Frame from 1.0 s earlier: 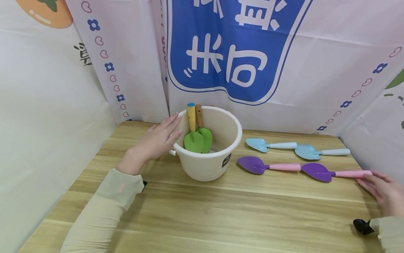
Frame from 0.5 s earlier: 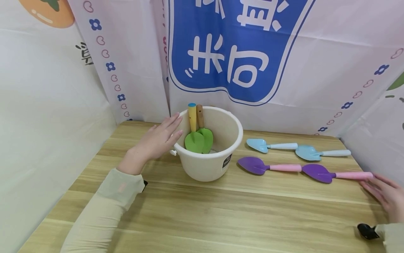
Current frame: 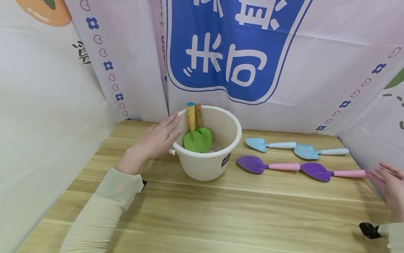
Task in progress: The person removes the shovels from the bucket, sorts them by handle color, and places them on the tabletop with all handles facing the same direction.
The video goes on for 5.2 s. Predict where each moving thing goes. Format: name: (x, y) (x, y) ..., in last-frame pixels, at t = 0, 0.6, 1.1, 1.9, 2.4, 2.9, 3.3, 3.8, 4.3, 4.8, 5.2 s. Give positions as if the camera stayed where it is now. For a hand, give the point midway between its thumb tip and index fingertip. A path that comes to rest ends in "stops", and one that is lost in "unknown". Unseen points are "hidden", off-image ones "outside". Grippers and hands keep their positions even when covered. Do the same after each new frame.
green shovel with wooden handle: (201, 127) (201, 127) (201, 127) (201, 127) (201, 127) (201, 127) (201, 127) (201, 127) (206, 128) (209, 127) (216, 124)
right hand: (369, 163) (360, 135) (316, 120) (248, 113) (218, 111) (202, 106) (196, 107) (193, 110) (197, 110) (201, 109) (207, 106)

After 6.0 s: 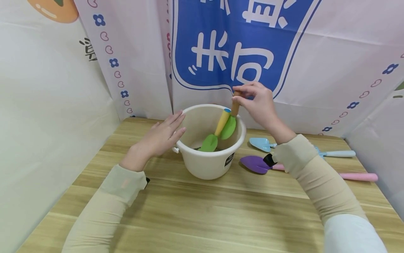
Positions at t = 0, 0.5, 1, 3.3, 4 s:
green shovel with wooden handle: (233, 116) (239, 111) (251, 104) hidden (283, 188)
right hand: (228, 94) (235, 86) (253, 77) unknown

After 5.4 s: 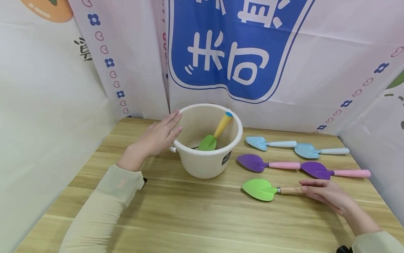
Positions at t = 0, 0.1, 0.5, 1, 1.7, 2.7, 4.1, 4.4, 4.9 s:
right hand: (296, 185) (298, 184) (301, 169) (291, 145) (249, 116) (220, 116) (211, 119) (211, 118) (226, 106)

